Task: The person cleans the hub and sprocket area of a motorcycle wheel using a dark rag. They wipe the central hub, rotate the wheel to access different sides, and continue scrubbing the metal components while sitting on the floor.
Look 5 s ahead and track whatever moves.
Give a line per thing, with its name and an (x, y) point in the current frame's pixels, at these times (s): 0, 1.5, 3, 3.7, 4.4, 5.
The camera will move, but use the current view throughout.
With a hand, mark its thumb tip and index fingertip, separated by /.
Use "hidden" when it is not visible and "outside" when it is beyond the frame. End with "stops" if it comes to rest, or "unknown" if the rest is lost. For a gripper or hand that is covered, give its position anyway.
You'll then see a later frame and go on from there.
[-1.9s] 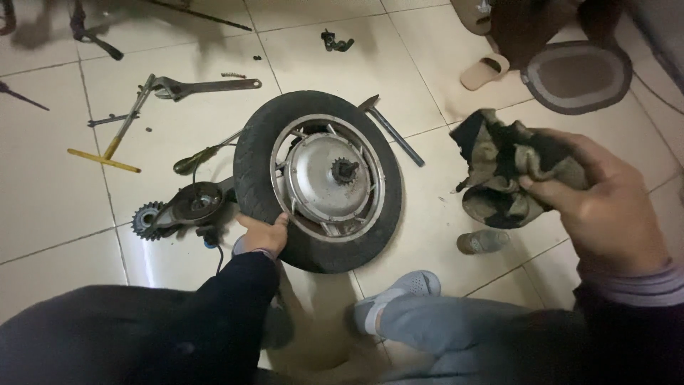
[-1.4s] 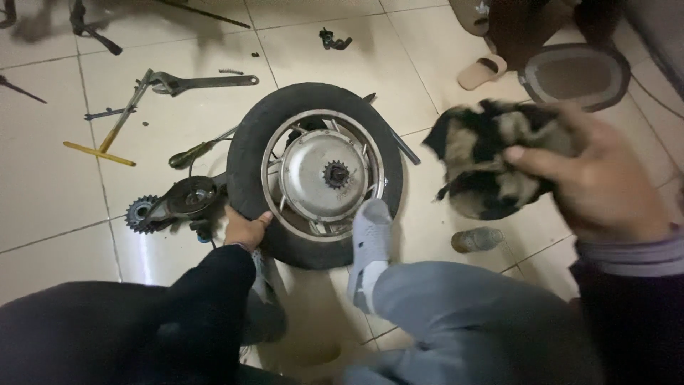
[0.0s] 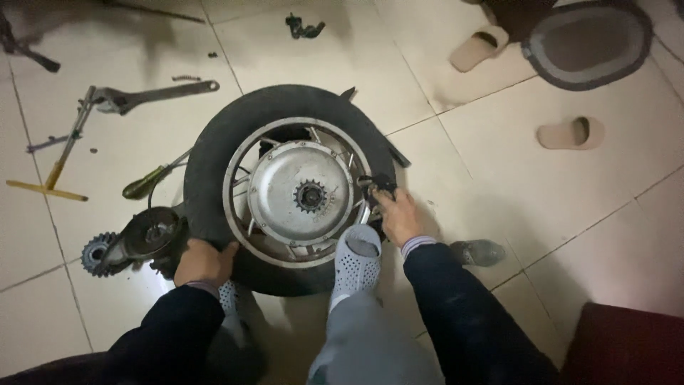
dark stained rag: (379, 192) (374, 209) (303, 205) (297, 205) stops
left hand: (234, 243)/(190, 245) (242, 230)/(225, 188) (290, 212)/(281, 209) (289, 207)/(281, 212) (285, 206)/(285, 211) (285, 206)/(285, 223)
right hand: (383, 209)/(381, 193) (385, 234)/(369, 215) (320, 215)/(324, 189) (307, 198)/(310, 194) (312, 202)/(315, 204) (304, 199)/(307, 196)

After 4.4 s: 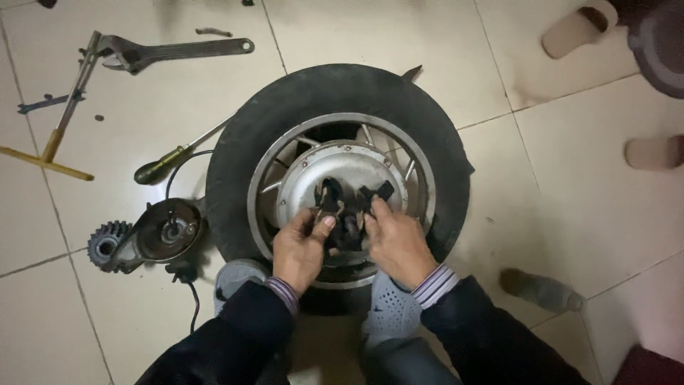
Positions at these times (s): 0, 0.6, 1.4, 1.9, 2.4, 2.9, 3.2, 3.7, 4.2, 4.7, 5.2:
left hand: (332, 215)/(329, 217) (333, 216)/(327, 230) (342, 215)/(332, 222) (340, 212)/(327, 219) (331, 232)/(332, 221) (331, 231)/(336, 222) (333, 229)/(335, 217) (362, 253)/(339, 193) (364, 253)/(351, 191) (375, 248)/(355, 187) (349, 246)/(347, 186)
right hand: (367, 216)/(368, 215) (357, 211)/(359, 204) (363, 210)/(365, 203) (362, 210)/(370, 207) (391, 217)/(381, 199) (352, 242)/(343, 194) (346, 244)/(349, 204) (371, 247)/(368, 211) (378, 241)/(372, 208) (380, 226)/(375, 203) (397, 224)/(379, 198)

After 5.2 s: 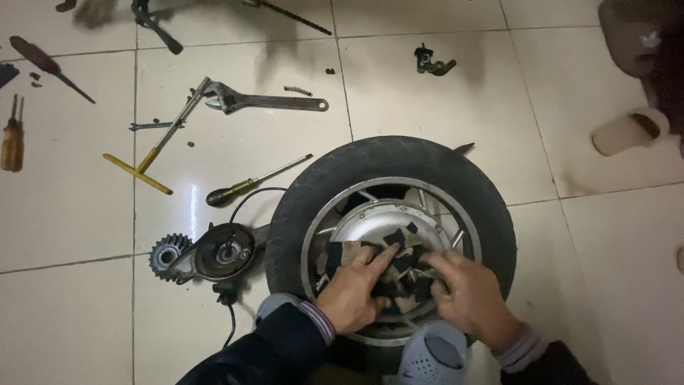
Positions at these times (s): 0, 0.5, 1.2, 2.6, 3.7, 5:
left hand: (390, 301)/(397, 243) (407, 332)/(394, 248) (384, 296)/(385, 251) (376, 301)/(365, 269) (377, 283)/(379, 273) (379, 283)/(385, 277)
right hand: (437, 288)/(422, 259) (399, 308)/(396, 258) (412, 295)/(397, 238) (395, 302)/(382, 257) (387, 299)/(389, 254) (393, 302)/(390, 259)

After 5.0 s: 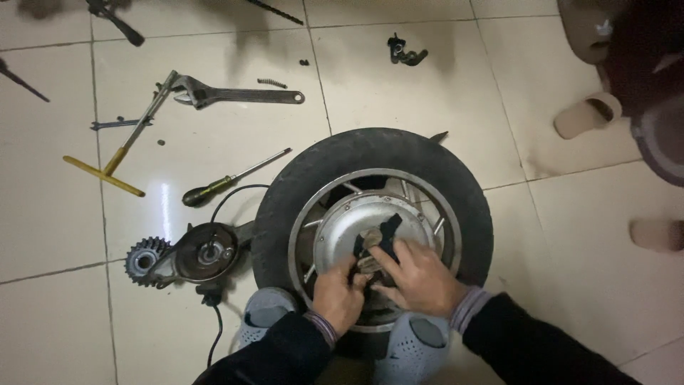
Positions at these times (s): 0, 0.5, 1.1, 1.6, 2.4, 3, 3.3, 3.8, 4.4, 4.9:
dark stained rag: (373, 255) (373, 252) (382, 251) (372, 251) (368, 253) (378, 253) (381, 252) (372, 250) (387, 257) (371, 247)
left hand: (363, 271)/(368, 265) (361, 273)/(364, 259) (361, 250)/(371, 228) (365, 271)/(354, 263) (359, 269)/(358, 261) (362, 266)/(353, 247) (361, 260)/(360, 242) (357, 271)/(354, 260) (364, 252)/(370, 231) (356, 268)/(356, 254)
right hand: (377, 289)/(372, 248) (379, 288)/(375, 247) (363, 278)/(393, 246) (376, 280)/(376, 248) (391, 279)/(373, 247) (392, 285)/(381, 246) (373, 287)/(391, 255) (394, 272)/(372, 244) (365, 276)/(392, 265) (391, 265)/(375, 245)

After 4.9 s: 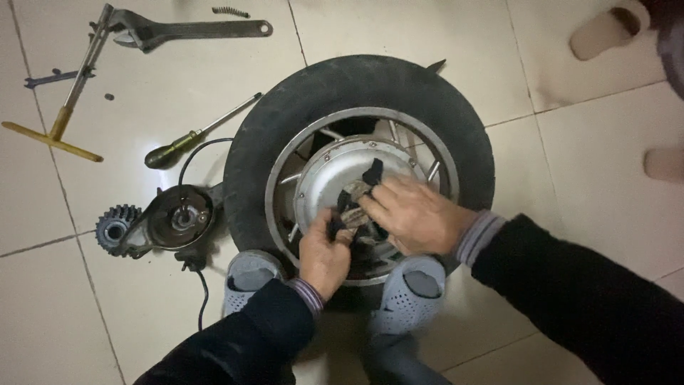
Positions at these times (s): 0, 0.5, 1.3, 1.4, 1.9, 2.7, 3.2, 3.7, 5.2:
dark stained rag: (358, 203) (390, 212) (378, 212) (368, 204) (358, 209) (357, 210) (354, 212) (362, 203) (354, 219)
left hand: (344, 227)/(344, 212) (322, 173)/(312, 173) (357, 207)/(358, 193) (359, 202)/(358, 187) (347, 222)/(341, 209) (346, 222)/(335, 207) (352, 233)/(348, 225) (339, 220)/(334, 211) (357, 230)/(355, 227)
right hand: (380, 222)/(362, 202) (359, 227)/(398, 224) (352, 241)/(387, 221) (359, 240)/(378, 202) (378, 237)/(373, 206) (363, 237)/(369, 206) (372, 237)/(359, 211) (370, 241)/(379, 196) (375, 241)/(356, 209)

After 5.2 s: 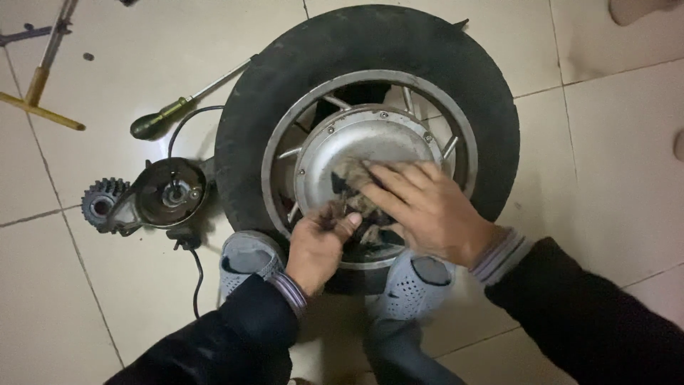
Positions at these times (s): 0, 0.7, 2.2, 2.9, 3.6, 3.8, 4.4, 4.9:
dark stained rag: (360, 198) (372, 189) (363, 198) (383, 191) (367, 195) (373, 191) (362, 194) (340, 210)
left hand: (363, 210)/(360, 207) (362, 191)/(350, 185) (363, 210)/(358, 219) (370, 176)/(366, 170) (358, 204)/(352, 206) (356, 191)/(352, 188) (352, 195)/(344, 190) (367, 221)/(361, 215)
right hand: (382, 222)/(363, 187) (360, 218)/(402, 200) (393, 212)/(363, 179) (359, 209)/(404, 201) (387, 222)/(393, 192) (370, 214)/(398, 198) (367, 220)/(382, 181) (374, 211)/(354, 189)

